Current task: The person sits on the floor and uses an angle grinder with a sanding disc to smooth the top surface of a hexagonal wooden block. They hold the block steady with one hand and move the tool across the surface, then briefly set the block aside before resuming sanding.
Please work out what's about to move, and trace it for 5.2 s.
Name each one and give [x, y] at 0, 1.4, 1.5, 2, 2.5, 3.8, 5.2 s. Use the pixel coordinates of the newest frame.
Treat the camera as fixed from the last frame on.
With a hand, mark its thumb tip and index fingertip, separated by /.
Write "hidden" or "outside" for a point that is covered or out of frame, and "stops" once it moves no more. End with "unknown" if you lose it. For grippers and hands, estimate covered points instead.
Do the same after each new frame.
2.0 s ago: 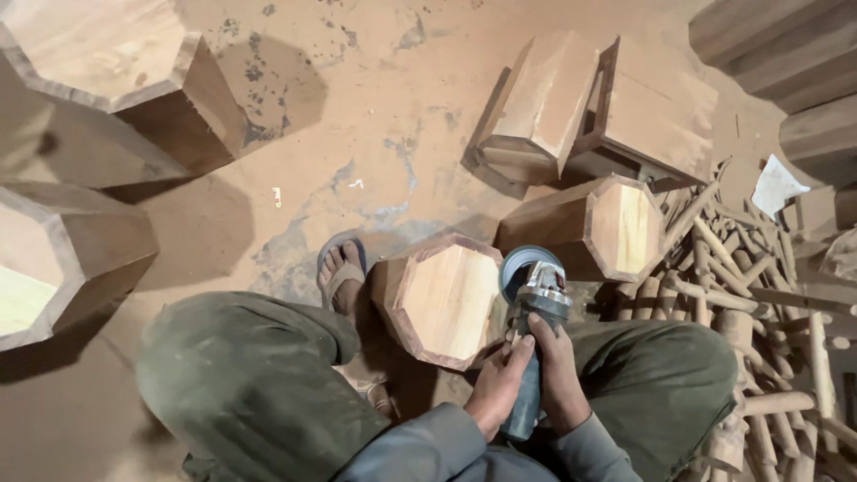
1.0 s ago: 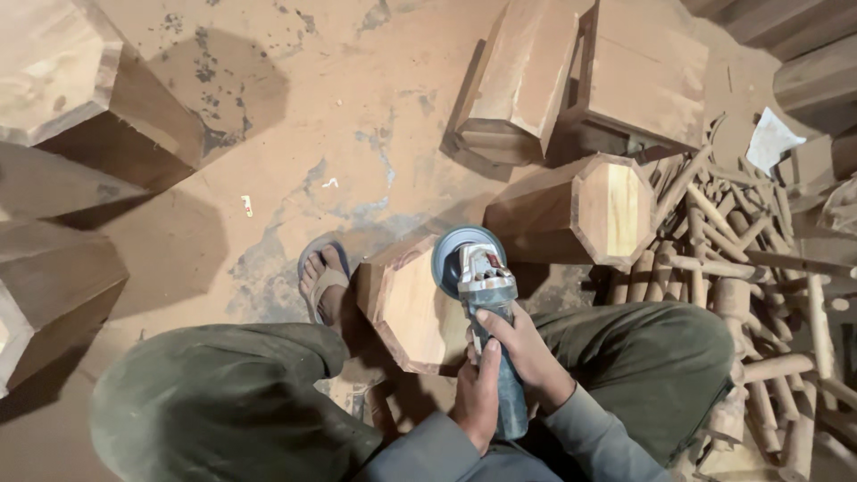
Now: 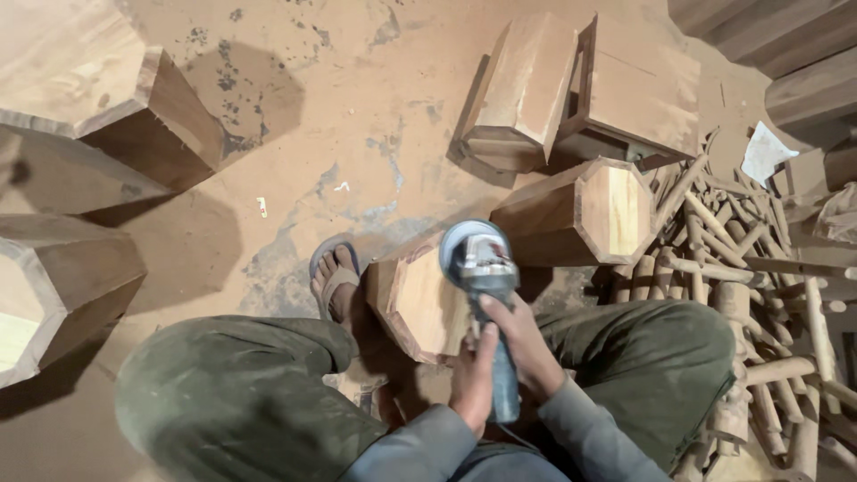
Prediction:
blue angle grinder with sanding disc: [490, 308] [528, 326] [536, 331] [448, 311] [495, 321] [477, 330] [646, 418]
octagonal wooden block: [428, 299] [428, 299] [428, 299] [428, 299] [428, 299] [428, 299] [463, 249]
left hand: [489, 328]/[493, 334] [529, 340]/[541, 369] [534, 344]/[545, 374] [448, 344]/[466, 344] [489, 344]/[500, 350] [466, 354]/[483, 364] [532, 245]/[490, 184]
right hand: [483, 300]/[477, 297] [526, 315]/[518, 319] [535, 320]/[525, 319] [444, 317]/[438, 299] [491, 316]/[483, 310] [476, 326]/[470, 314] [664, 423]/[627, 389]

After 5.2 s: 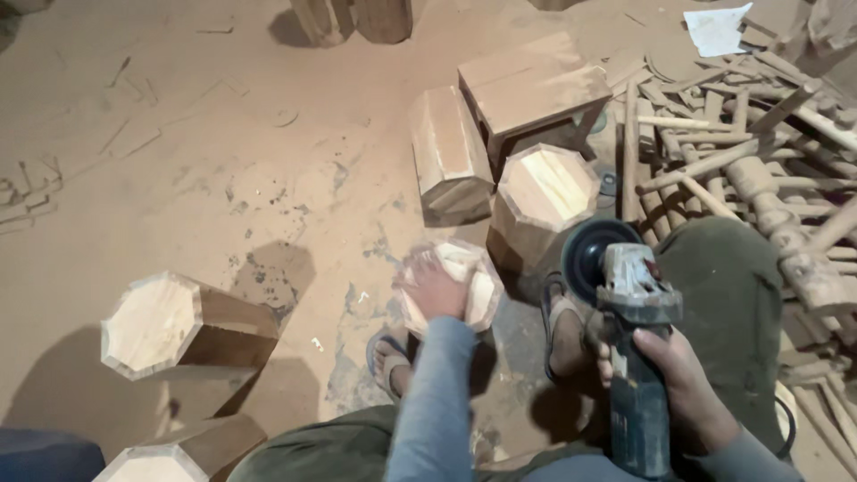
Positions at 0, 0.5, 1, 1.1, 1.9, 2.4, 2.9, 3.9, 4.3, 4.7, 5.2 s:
blue angle grinder with sanding disc: [635, 337] [583, 305] [446, 325] [424, 333] [483, 318] [492, 315] [438, 319] [507, 316] [471, 307] [424, 333] [457, 310]
octagonal wooden block: [449, 291] [428, 314] [424, 308] stops
left hand: [481, 257]/[426, 236] [370, 283]/[369, 284] [445, 336]/[469, 330] [427, 345]/[454, 336] [488, 328]/[507, 330] [497, 329]/[514, 331] [450, 333]/[477, 331] [513, 332]/[533, 345] [478, 323]/[487, 323] [439, 356]/[460, 343] [469, 333]/[479, 333]
right hand: [643, 333]/[612, 322] [583, 297]/[564, 303] [433, 328]/[430, 308] [408, 336]/[405, 322] [476, 318]/[472, 314] [481, 313]/[480, 314] [418, 320]/[421, 307] [496, 309]/[496, 318] [456, 302]/[457, 303] [405, 335]/[405, 320] [439, 309]/[440, 305]

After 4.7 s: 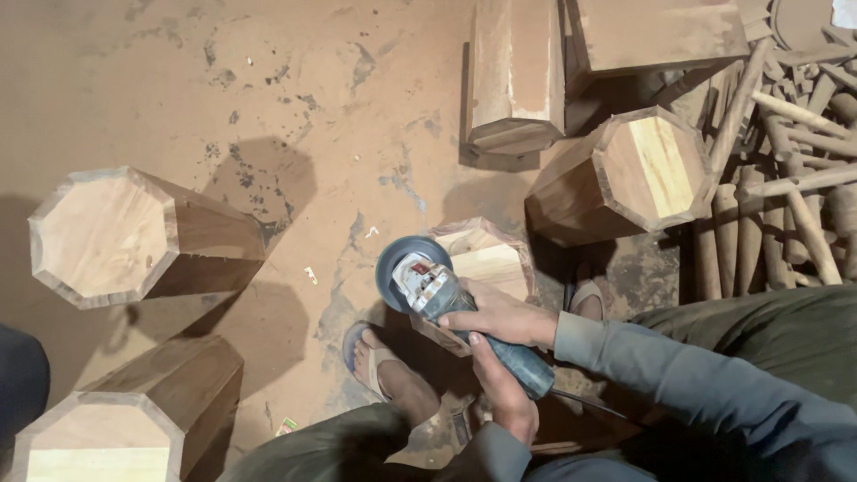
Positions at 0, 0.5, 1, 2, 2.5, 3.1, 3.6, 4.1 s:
blue angle grinder with sanding disc: [458, 311] [502, 292] [558, 303] [519, 341] [532, 332] [501, 370] [547, 361] [512, 351]
left hand: [470, 340]/[489, 321] [510, 323]/[513, 315] [566, 331]/[567, 334] [531, 370]/[551, 373] [540, 359]/[559, 361] [515, 398]/[535, 387] [555, 384]/[575, 389] [526, 372]/[555, 373]
right hand: [444, 320]/[439, 292] [490, 295]/[484, 283] [549, 298]/[539, 305] [508, 345]/[504, 342] [520, 334]/[513, 335] [495, 383]/[489, 366] [538, 360]/[533, 359] [501, 358]/[497, 353]

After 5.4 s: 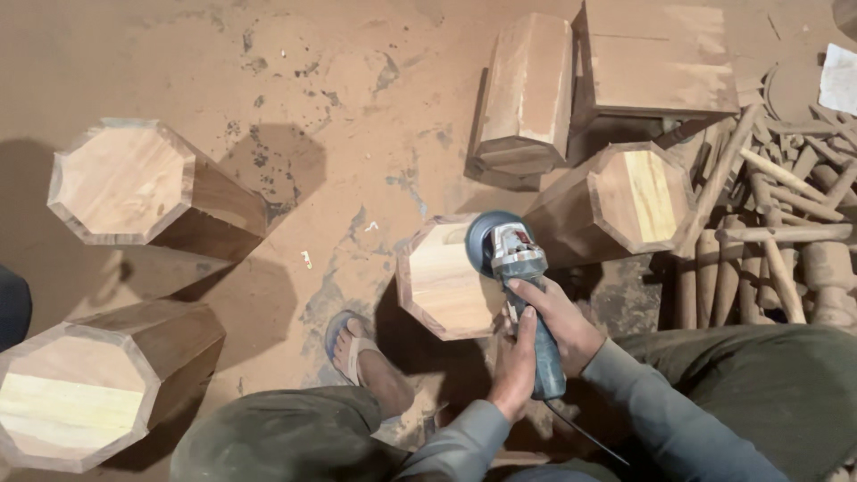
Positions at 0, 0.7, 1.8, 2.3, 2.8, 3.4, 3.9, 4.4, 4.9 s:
blue angle grinder with sanding disc: [524, 295] [446, 358] [655, 299] [709, 262] [609, 279] [460, 306] [553, 295] [456, 307] [511, 259]
left hand: [529, 312]/[534, 317] [448, 382]/[479, 388] [499, 336]/[470, 281] [477, 251]/[439, 207] [511, 373]/[476, 312] [515, 409]/[475, 361] [512, 407]/[476, 381] [222, 231]/[203, 150] [269, 222]/[239, 202]
right hand: [513, 284]/[507, 289] [434, 365]/[431, 345] [651, 291]/[628, 284] [723, 244]/[680, 246] [606, 264]/[585, 266] [450, 306]/[453, 304] [541, 281]/[536, 289] [446, 310]/[446, 296] [498, 257]/[495, 261]

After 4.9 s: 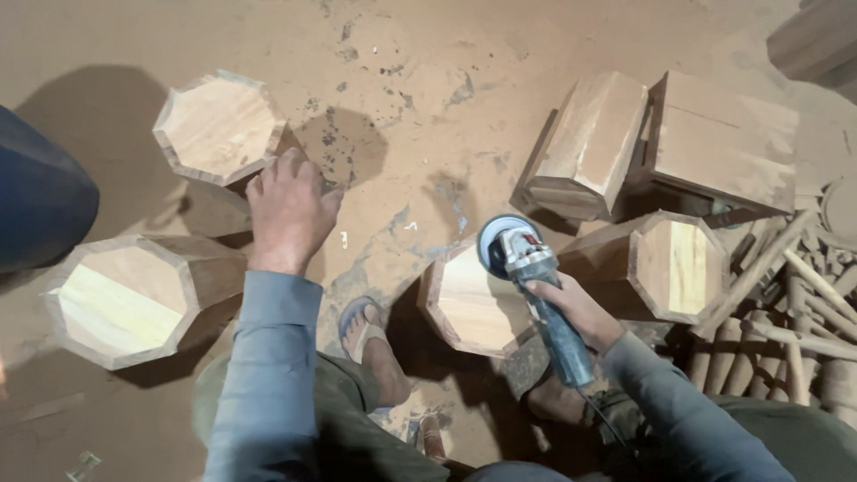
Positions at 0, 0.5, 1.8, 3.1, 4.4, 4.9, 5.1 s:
blue angle grinder with sanding disc: [540, 291] [574, 363] [585, 331] [796, 339] [750, 337] [706, 326] [684, 321]
octagonal wooden block: [478, 297] [478, 297] [478, 297] [499, 334] [433, 261] [439, 193] [440, 151]
left hand: [337, 197]/[317, 173] [312, 178]/[309, 187] [323, 189]/[287, 168] [528, 290]/[517, 274] [485, 322]/[499, 278] [487, 164]/[496, 125] [479, 85]/[481, 47]
right hand: [529, 285]/[524, 288] [568, 358]/[558, 366] [572, 331]/[564, 325] [821, 333]/[765, 317] [766, 331]/[719, 318] [716, 315]/[678, 329] [689, 320]/[660, 321]

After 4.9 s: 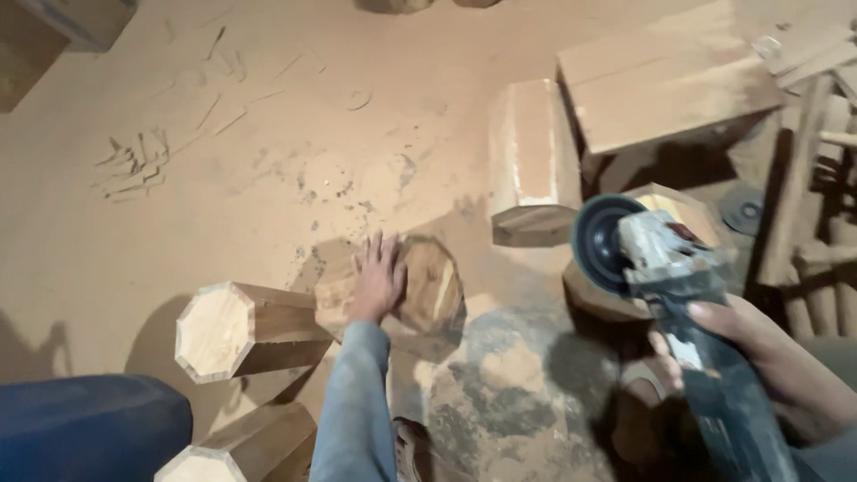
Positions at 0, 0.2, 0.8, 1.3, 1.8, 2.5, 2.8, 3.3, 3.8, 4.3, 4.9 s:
blue angle grinder with sanding disc: [684, 319] [681, 310] [679, 315] [663, 297] [668, 314] [504, 416] [464, 394] [516, 392] [430, 410] [525, 363] [467, 387]
octagonal wooden block: [395, 292] [376, 257] [340, 313] [373, 363] [440, 372] [469, 375] stops
left hand: [412, 252]/[401, 216] [365, 198]/[351, 169] [343, 323]/[303, 326] [317, 339]/[277, 340] [422, 414]/[415, 413] [503, 446]/[535, 416] [459, 414]/[497, 390] [506, 411]/[543, 399] [425, 423]/[465, 386] [528, 384]/[545, 390] [475, 409]/[509, 391]
right hand: [682, 306]/[663, 332] [681, 309]/[661, 318] [679, 310]/[659, 335] [667, 299]/[643, 298] [669, 306]/[643, 315] [487, 421]/[487, 403] [447, 396]/[457, 379] [494, 369]/[500, 370] [407, 423]/[409, 396] [506, 361]/[510, 355] [449, 398]/[455, 381]

